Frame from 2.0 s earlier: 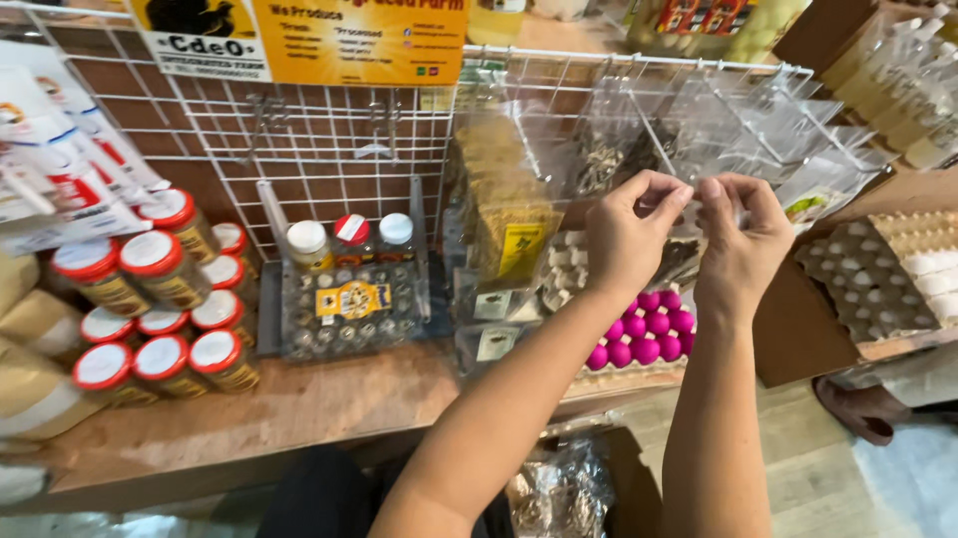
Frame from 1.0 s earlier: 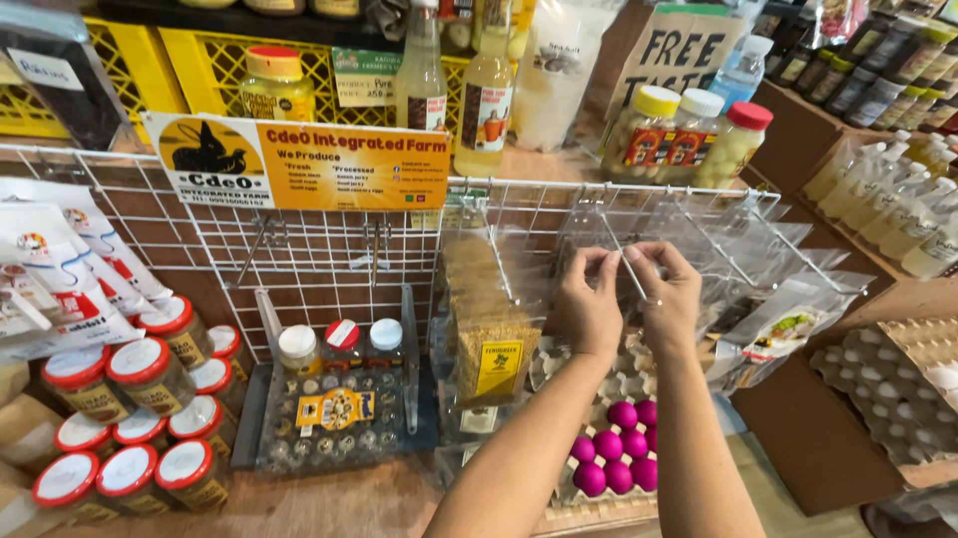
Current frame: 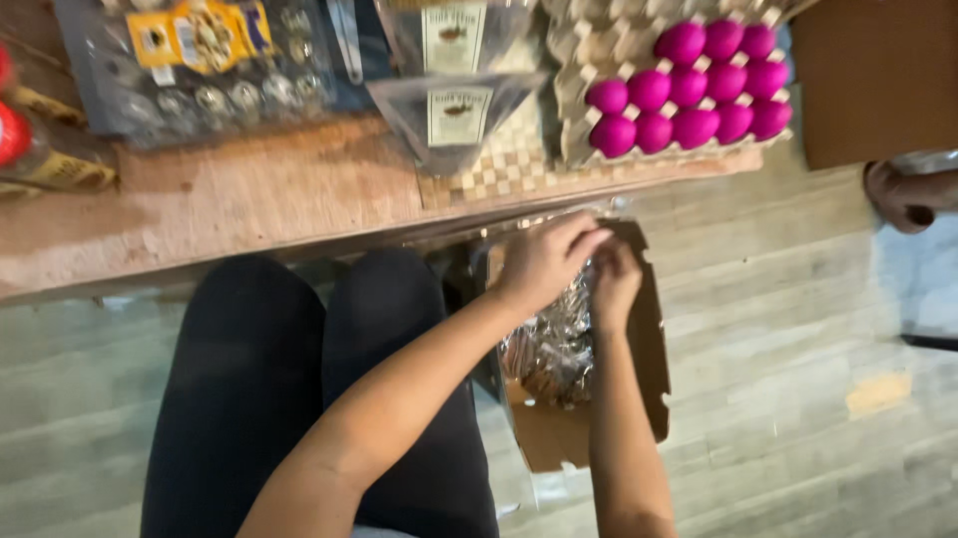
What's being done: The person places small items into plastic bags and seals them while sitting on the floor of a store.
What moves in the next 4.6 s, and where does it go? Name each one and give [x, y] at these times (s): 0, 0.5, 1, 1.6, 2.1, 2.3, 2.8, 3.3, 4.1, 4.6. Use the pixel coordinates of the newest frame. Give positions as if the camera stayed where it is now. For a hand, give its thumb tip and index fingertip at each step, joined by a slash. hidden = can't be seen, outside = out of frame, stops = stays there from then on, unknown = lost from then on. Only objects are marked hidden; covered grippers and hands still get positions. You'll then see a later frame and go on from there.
clear bag of dried fish: hidden hidden hidden hidden [564, 308] [360, 335] [241, 323] [269, 304] [245, 345] [229, 369]
crumpled white tissue: hidden hidden hidden hidden [566, 386] [425, 409] [185, 445] [230, 392] [279, 347] [319, 242]
left hand: [610, 244]/[607, 241] [557, 264]/[556, 254] [557, 269]/[557, 264] [565, 268]/[565, 266] [459, 274]/[495, 249] [285, 315]/[360, 285] [200, 329]/[245, 318] [230, 309]/[266, 291] [201, 352]/[246, 308] [206, 417]/[225, 319]
right hand: [607, 256]/[605, 245] [512, 325]/[521, 303] [557, 298]/[591, 302] [547, 303]/[563, 312] [574, 348]/[587, 353] [442, 365]/[435, 356] [172, 405]/[104, 381] [240, 386]/[218, 391] [256, 356]/[289, 270] [305, 241]/[314, 199]

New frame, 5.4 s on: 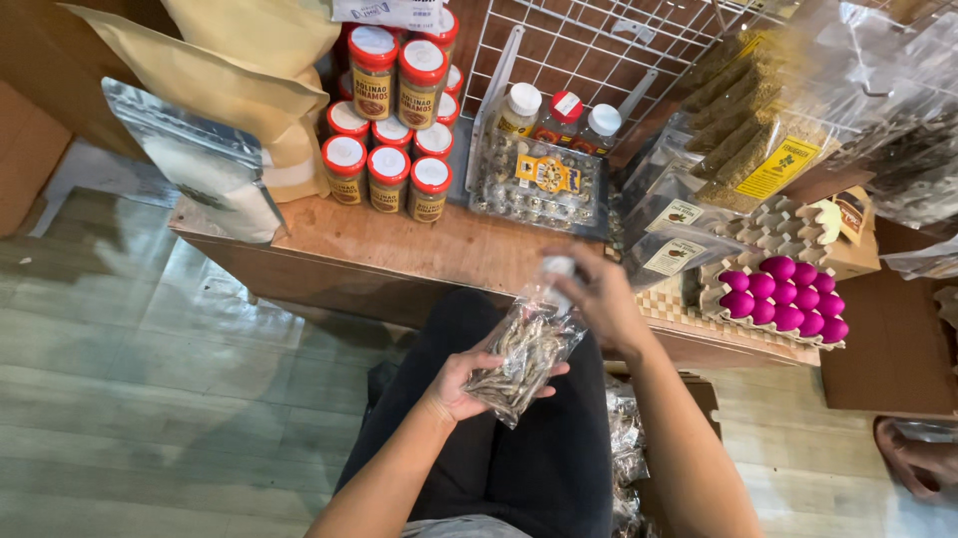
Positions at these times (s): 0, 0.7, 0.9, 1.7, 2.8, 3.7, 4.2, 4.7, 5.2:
clear bag of dried fish: [524, 354] [531, 345] [538, 338] [497, 375] [527, 370] [543, 381] [575, 366] [771, 273] [925, 192]
crumpled white tissue: [558, 278] hidden hidden [501, 314] [588, 297] [590, 330] [655, 304] [848, 283] outside
left hand: [504, 372]/[533, 320] [537, 375]/[534, 310] [544, 386]/[521, 302] [459, 321]/[507, 328] [530, 392]/[531, 331] [523, 404]/[533, 331] [551, 394]/[563, 317] [812, 309]/[814, 266] outside
right hand: [542, 293]/[541, 260] [550, 331]/[530, 319] [551, 342]/[545, 329] [505, 327]/[498, 316] [579, 298]/[581, 284] [576, 340]/[568, 325] [640, 312]/[623, 288] [789, 279]/[794, 275] outside

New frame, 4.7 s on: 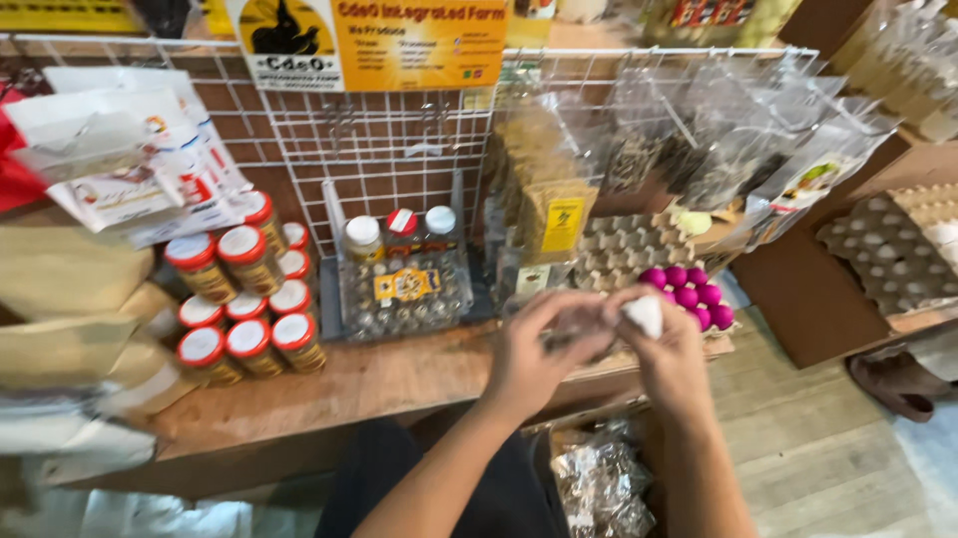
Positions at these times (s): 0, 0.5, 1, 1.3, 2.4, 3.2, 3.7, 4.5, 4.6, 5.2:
clear bag of dried fish: [581, 329] [700, 197] [680, 189] [669, 172] hidden hidden [576, 228] hidden hidden hidden
clear bag of cinnamon bark: hidden hidden hidden hidden hidden outside [512, 470] [379, 483] [384, 478] [396, 534]
crumpled white tissue: [644, 314] [747, 164] [717, 152] [707, 153] hidden hidden [575, 472] hidden hidden hidden
left hand: [615, 354]/[604, 313] [705, 160]/[703, 160] [678, 152]/[674, 154] [666, 149]/[658, 150] [519, 440]/[523, 428] [522, 434]/[526, 426] [501, 455]/[537, 418] [352, 483]/[398, 446] [361, 480]/[405, 448] [374, 504]/[426, 471]
right hand: [599, 327]/[603, 322] [712, 164]/[713, 167] [683, 161]/[688, 156] [682, 157]/[679, 155] outside/[561, 507] [600, 533]/[603, 529] [539, 460]/[538, 460] outside outside [371, 439]/[389, 445]

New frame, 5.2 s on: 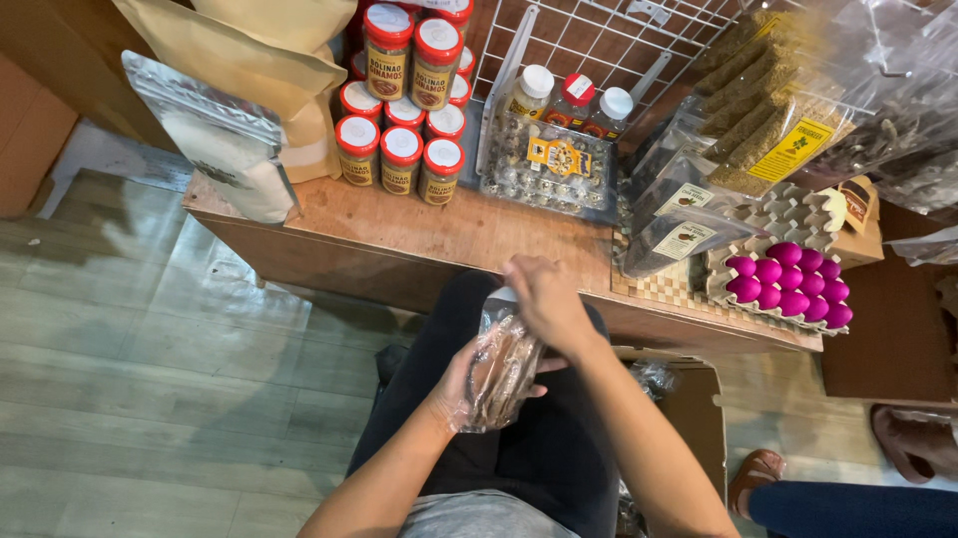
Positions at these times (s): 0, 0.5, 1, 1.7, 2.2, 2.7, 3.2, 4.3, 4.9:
clear bag of cinnamon bark: [498, 366] [494, 331] [508, 368] [545, 399] [546, 388] [556, 365] [547, 382] [489, 307] [490, 315]
crumpled white tissue: hidden hidden hidden [565, 343] [585, 327] [516, 416] [588, 393] hidden [530, 302]
left hand: [488, 335]/[539, 327] [471, 322]/[523, 311] [510, 341]/[561, 351] [563, 396]/[560, 352] [560, 386]/[557, 352] [534, 343]/[550, 355] [558, 379]/[555, 345] [491, 313]/[493, 281] [486, 297]/[487, 301]
right hand: [502, 280]/[509, 293] [480, 400]/[459, 368] [559, 286]/[546, 295] [562, 350]/[565, 341] [584, 337]/[583, 327] [524, 415]/[514, 403] [588, 396]/[581, 389] [502, 270]/[508, 274] [508, 305]/[512, 304]

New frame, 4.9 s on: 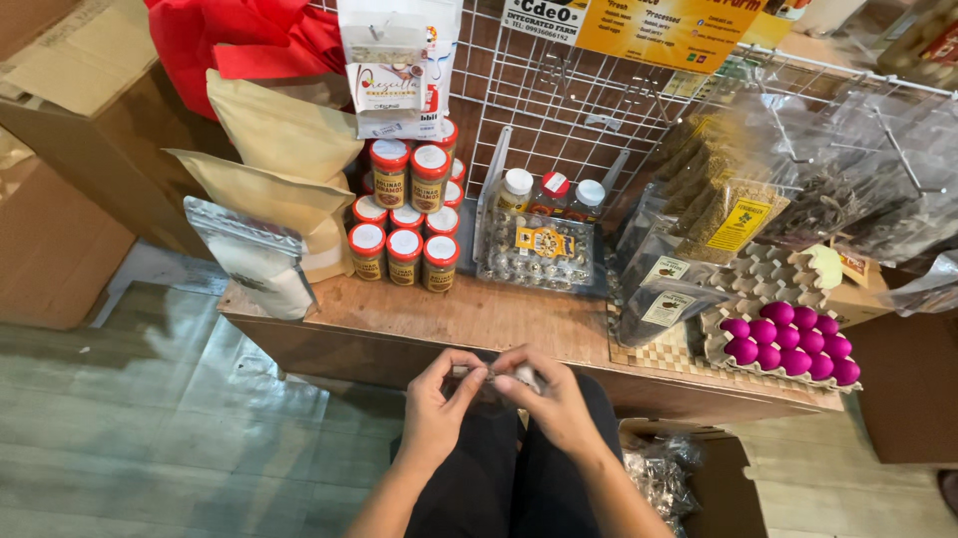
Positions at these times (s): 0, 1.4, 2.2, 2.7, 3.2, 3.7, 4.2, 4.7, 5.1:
clear bag of cinnamon bark: [491, 395] [528, 263] [546, 168] [547, 156] stops
clear bag of cinnamon bark: hidden hidden hidden hidden hidden hidden outside outside [713, 479]
crumpled white tissue: [524, 380] [587, 240] [605, 312] [613, 344] [711, 534] hidden hidden hidden hidden
left hand: [482, 378]/[483, 381] [545, 227]/[537, 224] [572, 106]/[568, 101] [556, 303]/[554, 312] [679, 472]/[683, 432] [669, 457]/[669, 454] [675, 464]/[676, 461] [685, 464]/[687, 456] [629, 380]/[638, 379]
right hand: [504, 384]/[507, 383] [546, 233]/[548, 236] [577, 116]/[571, 119] [631, 323]/[613, 316] [708, 537]/[704, 514] outside outside outside [748, 513]/[722, 492]

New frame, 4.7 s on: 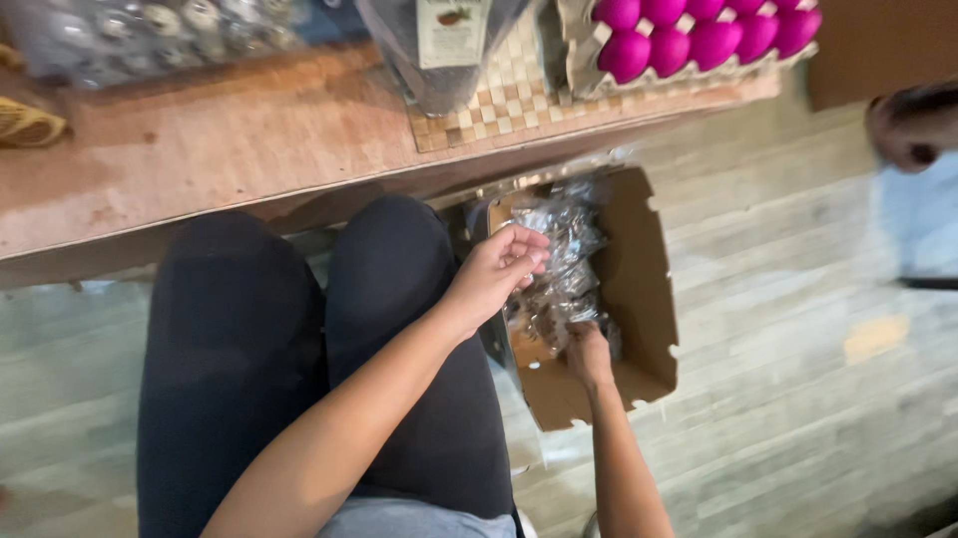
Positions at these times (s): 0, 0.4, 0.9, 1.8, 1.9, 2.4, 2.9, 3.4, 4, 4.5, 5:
clear bag of cinnamon bark: [551, 326] [545, 321] [289, 354] [294, 338] [280, 346] [267, 302] [307, 340] [314, 268] [332, 278] [272, 333] [264, 295]
crumpled white tissue: hidden hidden [458, 330] [265, 264] [272, 257] [306, 225] [336, 196] [308, 339] [383, 173] [264, 298] [170, 320]
left hand: [546, 259]/[551, 243] [415, 192]/[435, 181] [164, 329]/[272, 280] [266, 322]/[291, 270] [245, 341]/[278, 263] [247, 310]/[279, 288] [289, 395]/[312, 287] [313, 331]/[307, 268] [316, 333]/[325, 273] [247, 302]/[247, 246] [246, 274]/[299, 242]
right hand: [569, 336]/[560, 326] [589, 361]/[560, 333] [464, 310]/[445, 244] [254, 265]/[229, 185] [288, 230]/[267, 168] [274, 347]/[249, 294] [312, 228]/[336, 208] [323, 319]/[315, 254] [375, 172]/[364, 143] [258, 290]/[260, 225] [167, 348]/[116, 273]

